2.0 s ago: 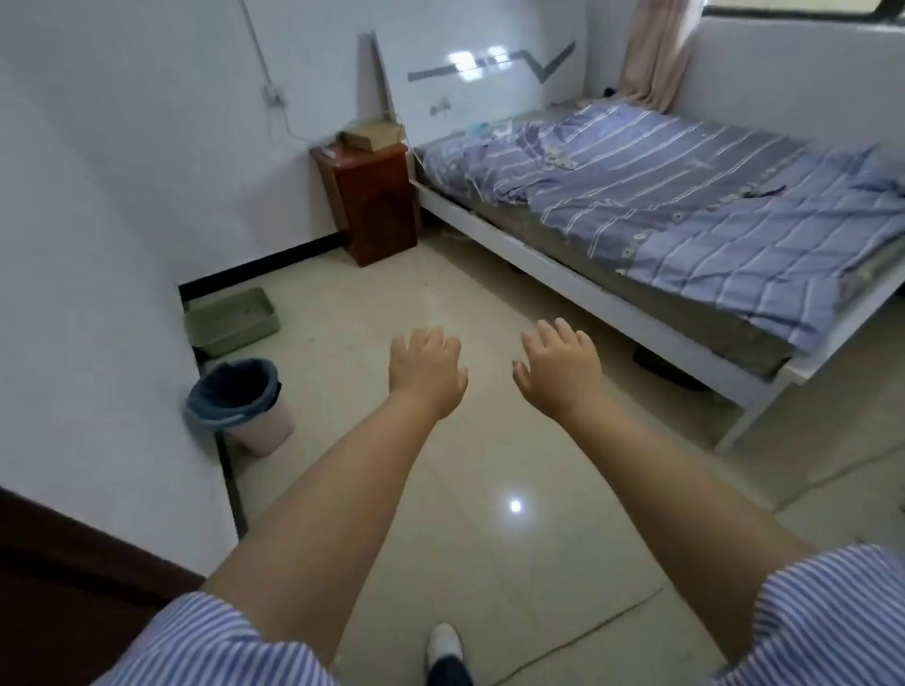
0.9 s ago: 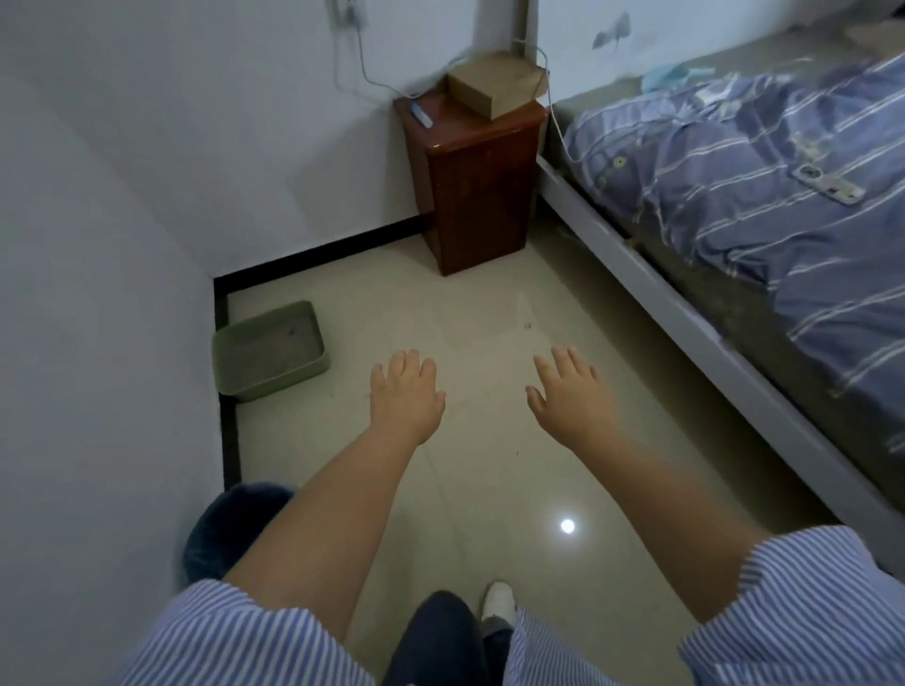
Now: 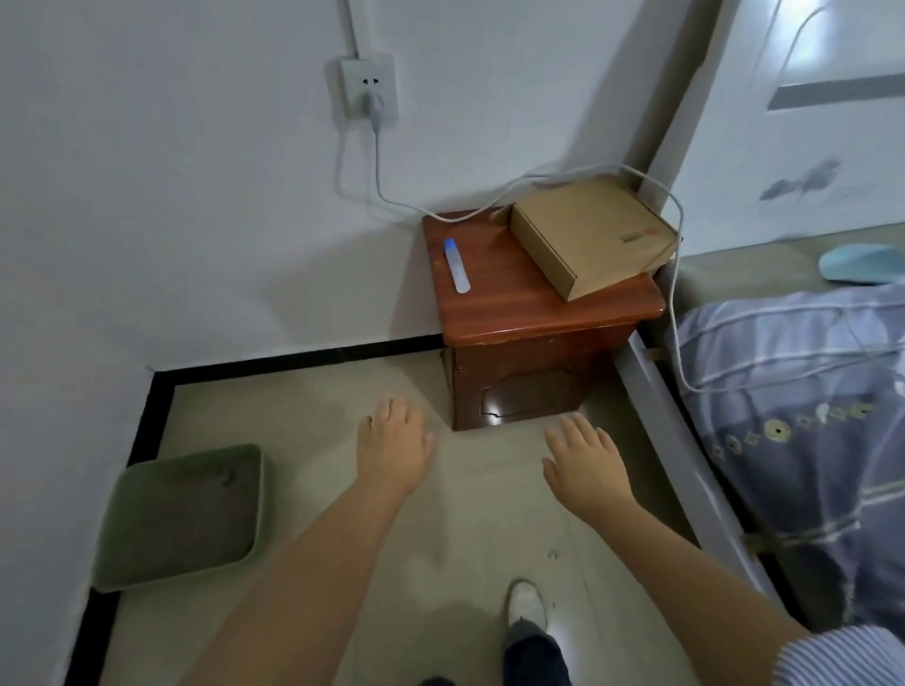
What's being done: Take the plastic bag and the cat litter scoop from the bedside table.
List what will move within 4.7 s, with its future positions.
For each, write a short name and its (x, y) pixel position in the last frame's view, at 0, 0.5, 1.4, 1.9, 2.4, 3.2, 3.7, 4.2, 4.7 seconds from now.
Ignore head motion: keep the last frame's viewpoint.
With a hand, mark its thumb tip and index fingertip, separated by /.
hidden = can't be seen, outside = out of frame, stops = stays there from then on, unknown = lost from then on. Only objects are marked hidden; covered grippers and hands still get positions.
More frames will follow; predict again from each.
reddish-brown wooden cabinet door: (526, 392) (526, 392) (541, 397) (579, 447) (627, 457) (586, 422) stops
translucent plastic bag with red print: hidden hidden hidden (485, 387) (485, 387) (485, 387) (478, 377) (495, 404) (477, 397)
left hand: (429, 427)/(416, 401) (436, 350)/(445, 333) (442, 347)/(444, 329) (563, 441)/(587, 427) (637, 461)/(671, 448) (459, 409)/(454, 406) (444, 413)/(452, 399) (490, 434)/(488, 421) (460, 419)/(455, 415)
right hand: (543, 448)/(542, 415) (482, 421)/(478, 394) (464, 410)/(471, 407) (557, 496)/(558, 497) (672, 529)/(670, 524) (523, 421)/(526, 419) (495, 384)/(496, 379) (512, 420)/(505, 425) (515, 385)/(513, 386)

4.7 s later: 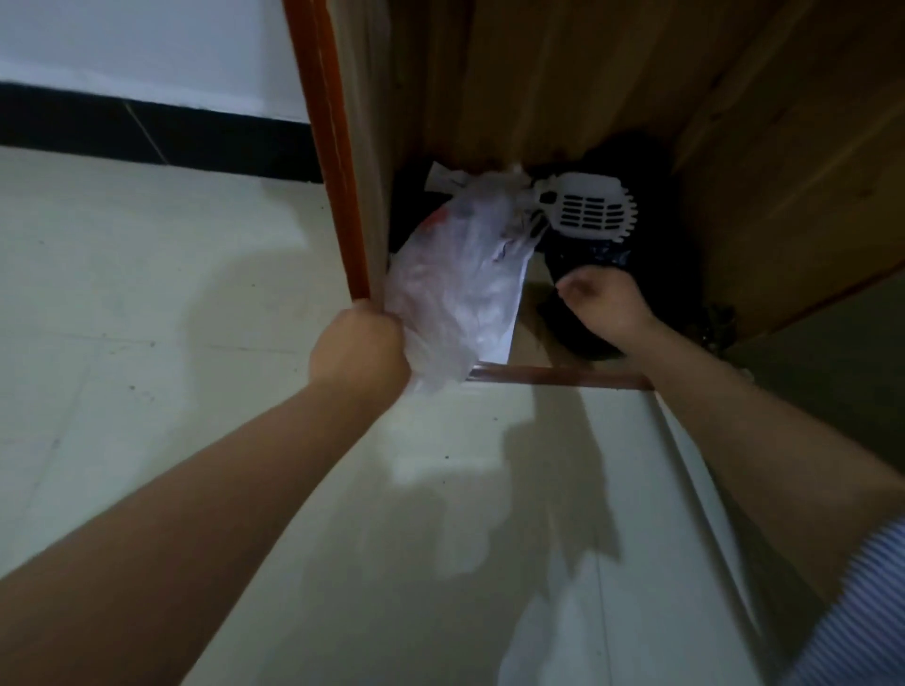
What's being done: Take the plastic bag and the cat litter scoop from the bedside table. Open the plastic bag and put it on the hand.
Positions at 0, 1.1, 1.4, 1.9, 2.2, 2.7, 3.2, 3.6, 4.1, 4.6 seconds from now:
reddish-brown wooden cabinet door: (834, 410) (834, 410) (834, 410) (834, 410) (834, 410) (834, 410) (834, 410) outside (842, 608) (626, 337)
translucent plastic bag with red print: (452, 276) (284, 522) outside hidden outside outside stops
white slotted litter scoop: (563, 204) (394, 416) (77, 469) outside outside outside stops
left hand: (383, 335)/(376, 324) (255, 421)/(225, 443) outside unknown
right hand: (566, 282)/(555, 286) (401, 443)/(397, 393) outside outside outside outside outside unknown

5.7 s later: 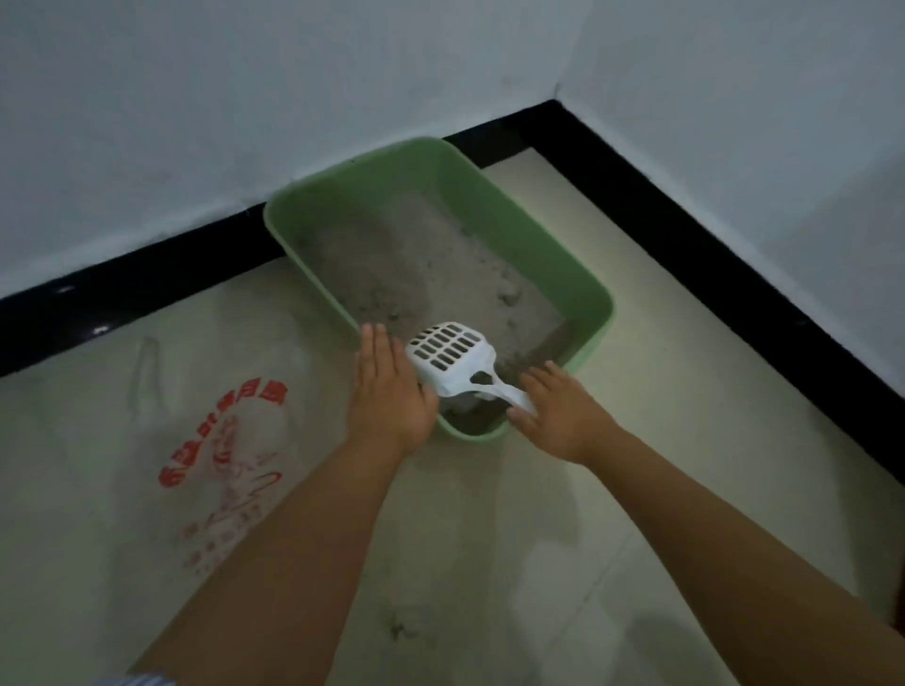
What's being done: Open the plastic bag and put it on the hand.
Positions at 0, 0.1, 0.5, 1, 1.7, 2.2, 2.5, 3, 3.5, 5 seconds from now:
translucent plastic bag with red print: (223, 474) (223, 474) (223, 474) (258, 474) (231, 509) (159, 472) (201, 499) (267, 461) (286, 521) (273, 512)
left hand: (421, 376)/(385, 328) (420, 375)/(385, 328) (418, 373)/(381, 326) (243, 456)/(204, 442) (92, 494)/(120, 484) outside (56, 454)/(10, 474) (83, 438)/(58, 458) (191, 457)/(179, 482) outside
right hand: (494, 389)/(524, 384) (500, 408)/(518, 374) (491, 414)/(509, 405) (318, 320)/(324, 312) (244, 375)/(226, 386) (119, 357)/(86, 381) (185, 398)/(191, 424) (214, 342)/(189, 357) (237, 403)/(227, 411) (256, 483)/(280, 479)

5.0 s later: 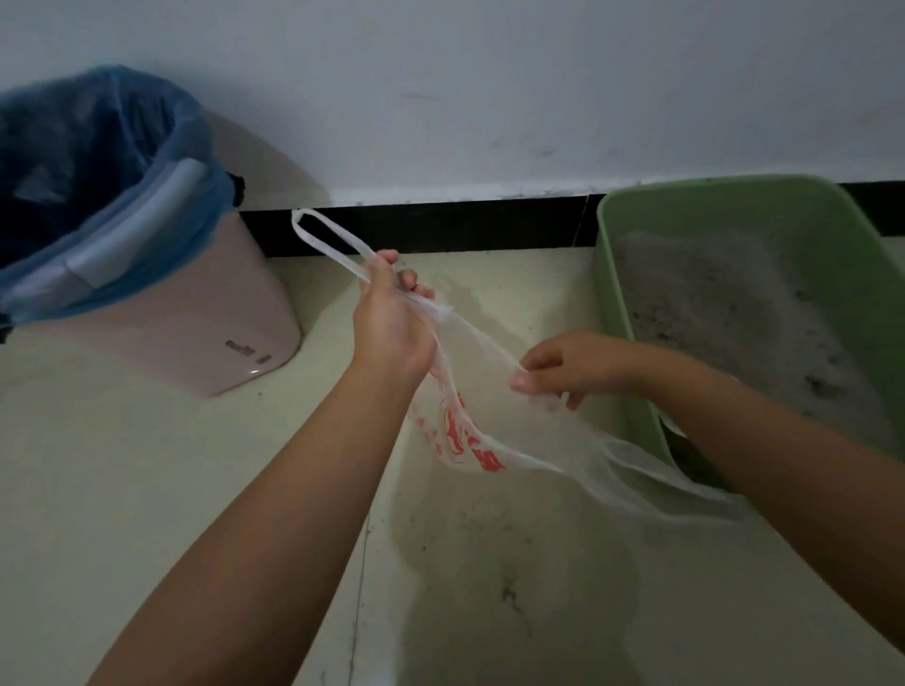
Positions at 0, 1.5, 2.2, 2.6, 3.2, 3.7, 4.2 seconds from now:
translucent plastic bag with red print: (495, 410) (515, 478) (532, 447) (527, 414) (542, 341) (541, 364) (508, 375)
left hand: (388, 255)/(404, 254) (428, 356)/(435, 381) (448, 412)/(476, 420) (502, 422)/(495, 400) (444, 323)/(467, 317) (456, 373)/(461, 384) (403, 352)/(424, 361)
right hand: (498, 381)/(510, 394) (605, 374)/(596, 378) (594, 353)/(588, 361) (637, 358)/(634, 348) (636, 308)/(658, 309) (629, 265)/(625, 283) (639, 308)/(635, 310)

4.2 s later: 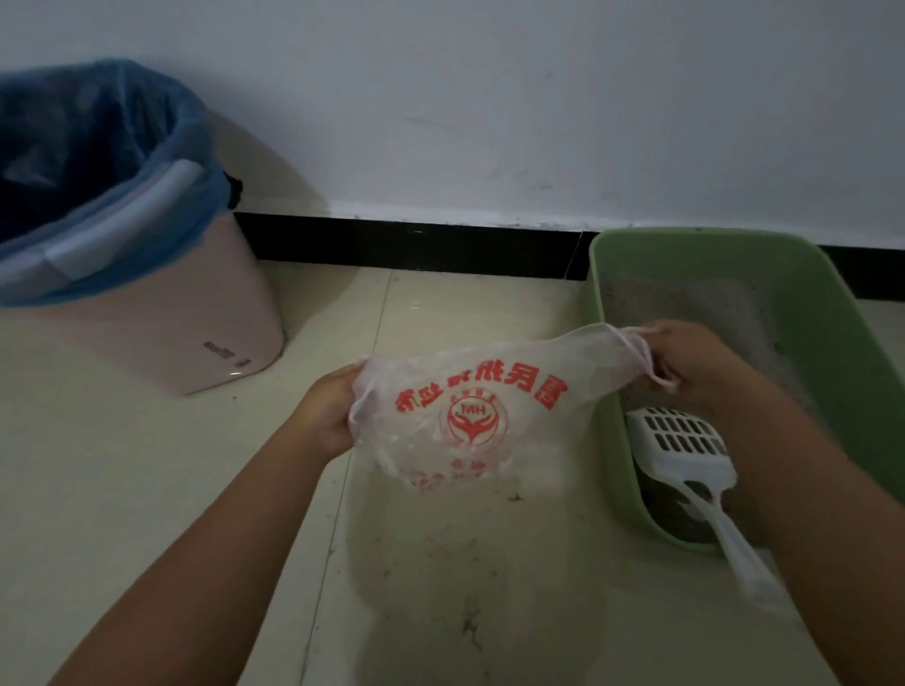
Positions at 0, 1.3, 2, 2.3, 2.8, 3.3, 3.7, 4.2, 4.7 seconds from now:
translucent plastic bag with red print: (488, 403) (536, 388) (481, 377) (503, 430) (482, 410) (489, 404) (452, 424) (454, 461) (462, 452)
left hand: (385, 370)/(405, 383) (427, 381)/(426, 391) (407, 365)/(452, 358) (372, 393)/(337, 356) (447, 372)/(427, 397) (408, 402)/(421, 398) (410, 354)/(413, 384) (437, 366)/(436, 403) (400, 347)/(403, 395)
right hand: (622, 348)/(618, 350) (645, 308)/(631, 334) (549, 326)/(542, 341) (554, 354)/(579, 384) (522, 360)/(520, 398) (586, 351)/(575, 374) (505, 407)/(516, 339) (531, 374)/(519, 362) (527, 363)/(540, 391)

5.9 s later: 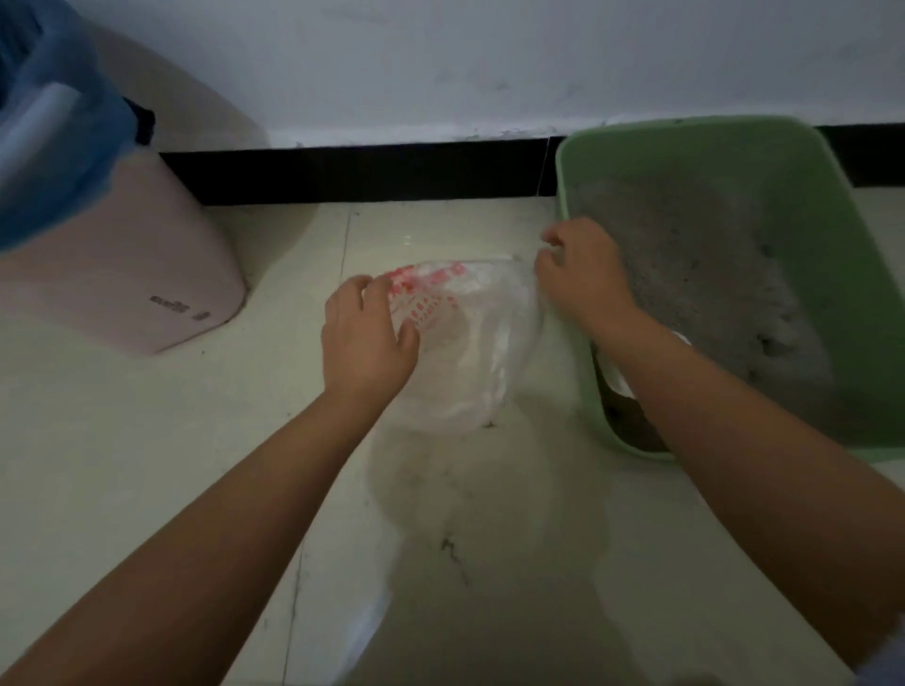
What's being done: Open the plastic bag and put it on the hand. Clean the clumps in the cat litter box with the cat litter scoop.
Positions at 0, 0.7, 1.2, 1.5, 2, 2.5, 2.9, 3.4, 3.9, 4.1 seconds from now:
translucent plastic bag with red print: (452, 339) (452, 339) (452, 339) (452, 339) (452, 339) (452, 339) (452, 339) (452, 339) (452, 339) (444, 385)
white slotted litter scoop: (629, 371) (695, 376) (831, 361) (769, 360) (687, 297) (721, 274) (719, 291) (720, 295) (641, 279) (539, 330)
left hand: (404, 310)/(380, 269) (601, 356)/(579, 366) (607, 344)/(583, 352) (606, 345)/(585, 352) (603, 349)/(585, 350) (602, 348)/(585, 351) (600, 350)/(585, 351) (602, 349)/(583, 352) (463, 303)/(449, 273) (404, 309)/(399, 292)
right hand: (549, 241)/(546, 227) (691, 432)/(702, 410) (838, 373)/(902, 441) (788, 389)/(803, 418) (653, 333)/(670, 349) (697, 335)/(709, 354) (699, 351)/(714, 372) (708, 351)/(715, 365) (642, 334)/(661, 358) (574, 362)/(598, 384)

